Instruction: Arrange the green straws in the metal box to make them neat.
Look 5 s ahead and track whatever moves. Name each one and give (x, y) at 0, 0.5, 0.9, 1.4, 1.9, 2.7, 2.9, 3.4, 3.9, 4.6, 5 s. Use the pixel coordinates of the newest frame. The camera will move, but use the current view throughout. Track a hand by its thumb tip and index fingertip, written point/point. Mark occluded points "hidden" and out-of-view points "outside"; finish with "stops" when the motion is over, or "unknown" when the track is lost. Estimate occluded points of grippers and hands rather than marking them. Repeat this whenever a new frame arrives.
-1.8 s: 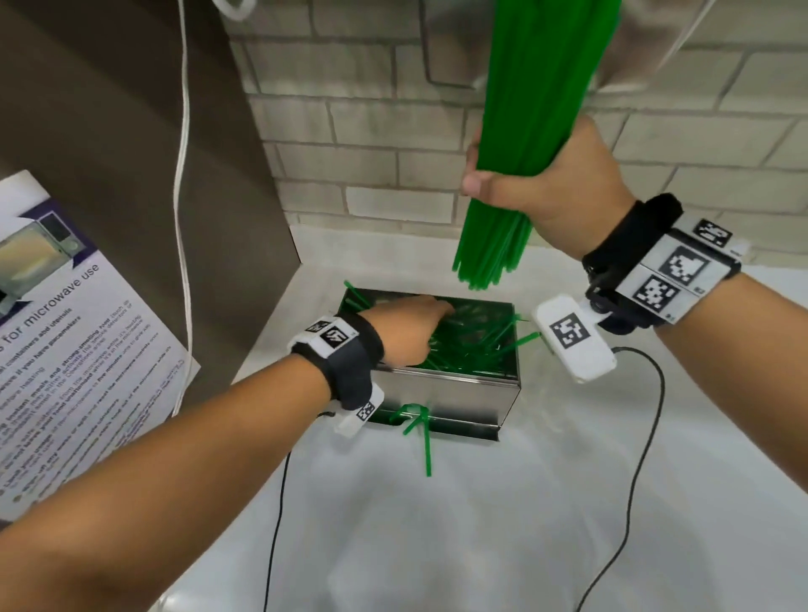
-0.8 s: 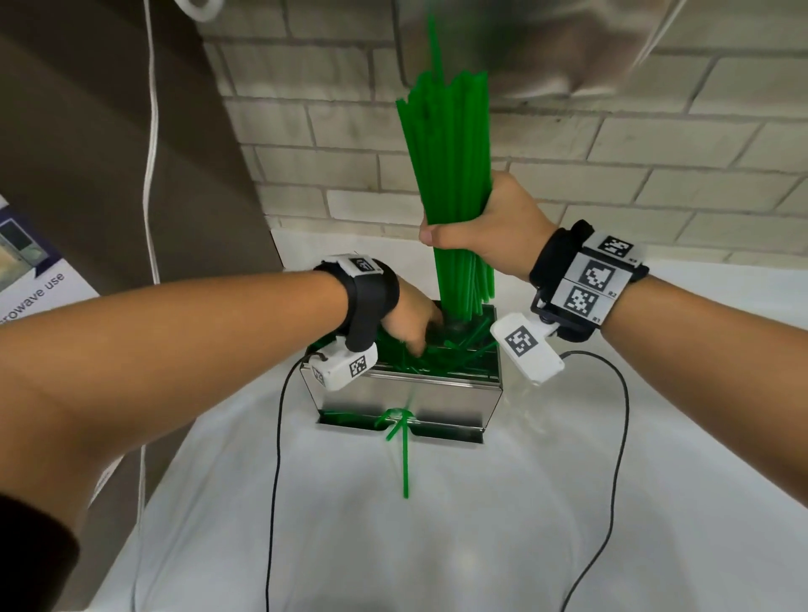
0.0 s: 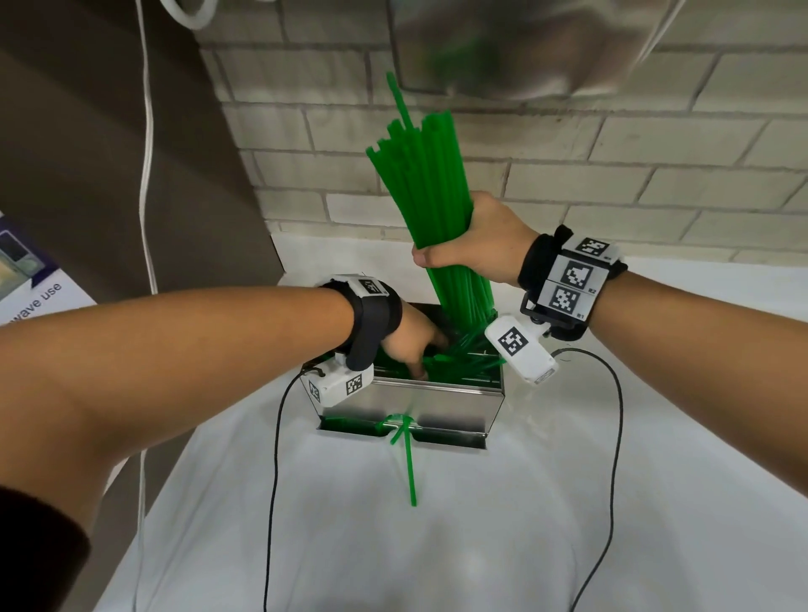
large bundle of green straws: (442, 225) (487, 182) (489, 133) (502, 136) (495, 173) (445, 219) (452, 221) (453, 221) (464, 208) (461, 234) (435, 259)
small bunch of green straws: (448, 361) (441, 349) (457, 352) (453, 337) (390, 248) (348, 289) (352, 332) (328, 309) (352, 322) (309, 250) (312, 291)
single green straw: (410, 464) (410, 464) (410, 464) (410, 464) (410, 464) (410, 464) (410, 464) (423, 459) (412, 434) hidden hidden
left hand: (431, 375)/(443, 338) (433, 367)/(443, 328) (459, 380)/(469, 334) (467, 360)/(457, 356) (401, 240)/(411, 237) (384, 314)/(376, 316) (400, 366)/(394, 359) (379, 359)/(405, 353) (387, 358)/(388, 347) (328, 274)/(319, 274) (329, 302)/(337, 305)
right hand: (412, 258)/(420, 230) (450, 222)/(461, 198) (446, 186)/(459, 152) (460, 188)/(475, 160) (455, 211)/(465, 192) (415, 248)/(427, 232) (422, 248)/(433, 232) (423, 249)/(433, 232) (432, 239)/(442, 225) (429, 265)/(437, 249) (408, 279)/(418, 259)

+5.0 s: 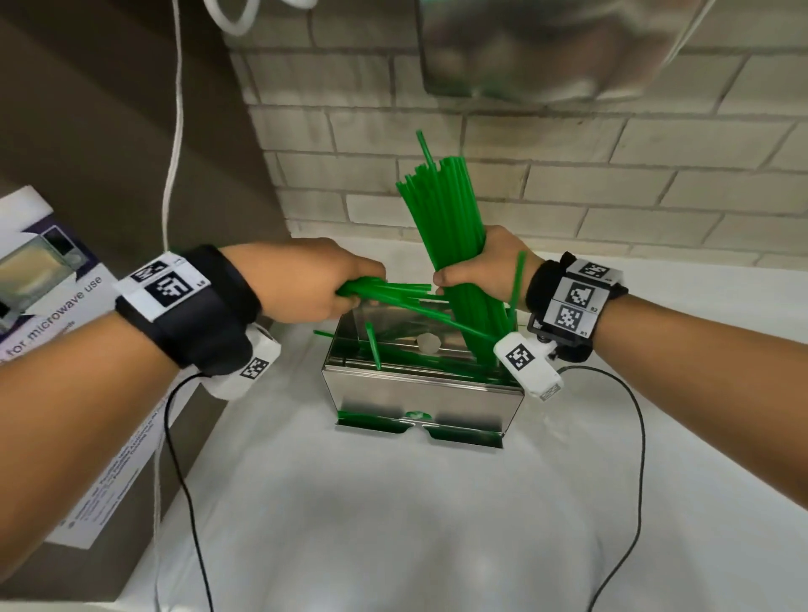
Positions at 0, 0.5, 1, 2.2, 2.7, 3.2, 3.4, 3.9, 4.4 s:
large bundle of green straws: (458, 259) (476, 240) (435, 251) (416, 342) stops
small bunch of green straws: (338, 288) (309, 265) (280, 251) (238, 181) (353, 195) (405, 272) (409, 296) (425, 219) hidden
single green straw: hidden hidden hidden (264, 522) (264, 522) (264, 522) (264, 522) (264, 522) (295, 512)
left hand: (355, 299)/(362, 302) (367, 279)/(338, 297) (323, 215)/(325, 248) (249, 111)/(266, 169) (370, 155)/(380, 182) (317, 129)/(260, 57) (356, 187)/(369, 196) (287, 264)/(301, 270) (302, 518)/(284, 516)
right hand: (430, 279)/(440, 258) (447, 263)/(454, 248) (408, 287)/(417, 266) (436, 379)/(419, 311) (361, 284)/(366, 246) (383, 295)/(414, 308) (381, 318)/(410, 325) (374, 198)/(396, 231) (392, 293)/(414, 283)

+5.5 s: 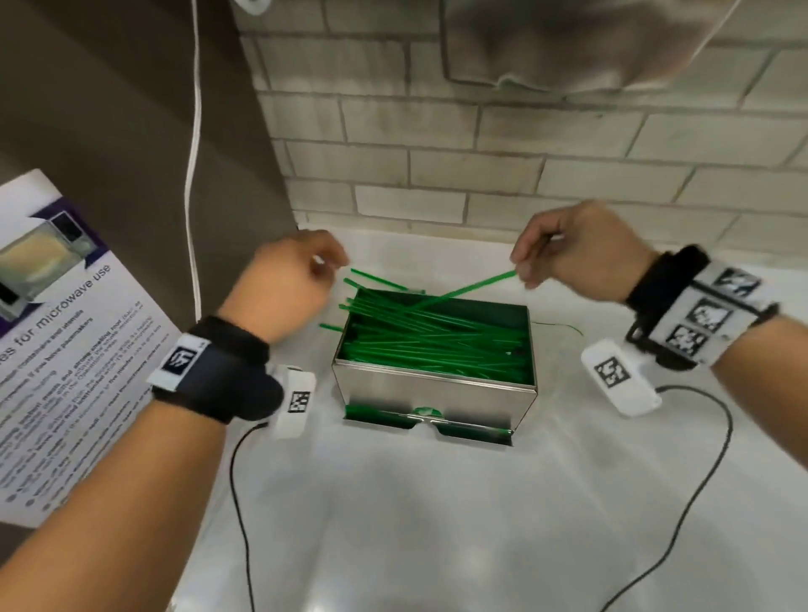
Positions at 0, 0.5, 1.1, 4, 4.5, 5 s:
left hand: (330, 268)/(349, 264) (328, 334)/(346, 309) (302, 325)/(310, 327) (379, 337)/(380, 293) stops
right hand: (536, 277)/(523, 266) (503, 246)/(496, 242) (461, 302)/(433, 297) unknown

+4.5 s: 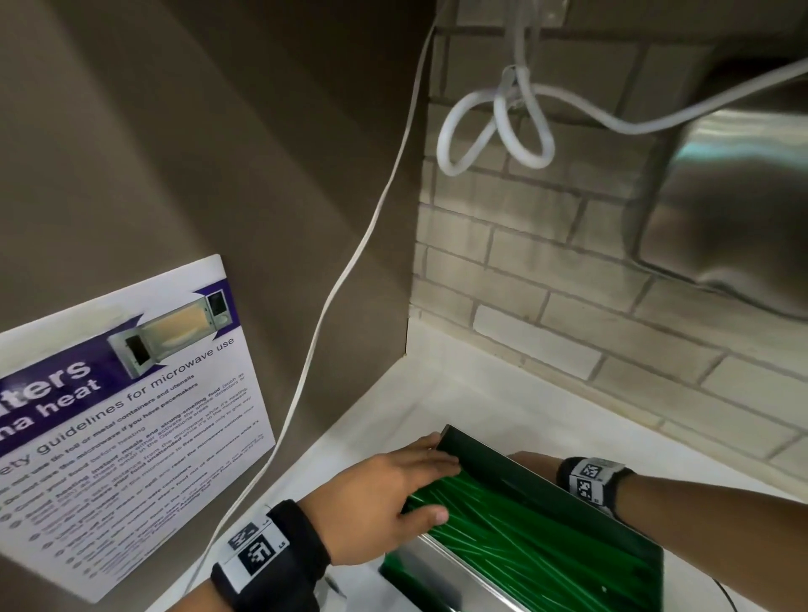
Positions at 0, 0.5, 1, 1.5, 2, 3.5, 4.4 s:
large bundle of green straws: (530, 545) (530, 545) (530, 545) (530, 545) (530, 545) (512, 554) (526, 559)
left hand: (450, 507)/(468, 457) (449, 507)/(467, 455) (454, 513)/(475, 450) (452, 501)/(471, 446) outside (438, 511)/(465, 490) (460, 510)/(473, 512)

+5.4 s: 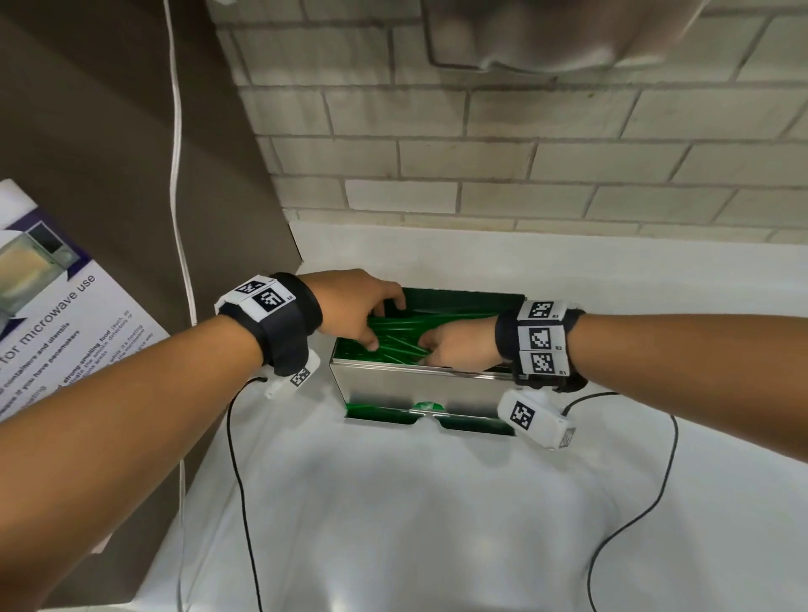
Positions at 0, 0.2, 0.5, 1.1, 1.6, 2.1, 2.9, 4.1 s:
left hand: (374, 348)/(398, 308) (360, 354)/(399, 313) (378, 333)/(411, 318) (401, 416)/(402, 366) (419, 402)/(400, 378) (401, 387)/(383, 377) (413, 413)/(392, 389) (359, 403)/(409, 351)
right hand: (430, 362)/(425, 352) (400, 357)/(406, 354) (416, 360)/(402, 361) (412, 352)/(417, 352) (471, 344)/(458, 351) (457, 358)/(452, 361) (411, 356)/(423, 366) (436, 367)/(446, 370)

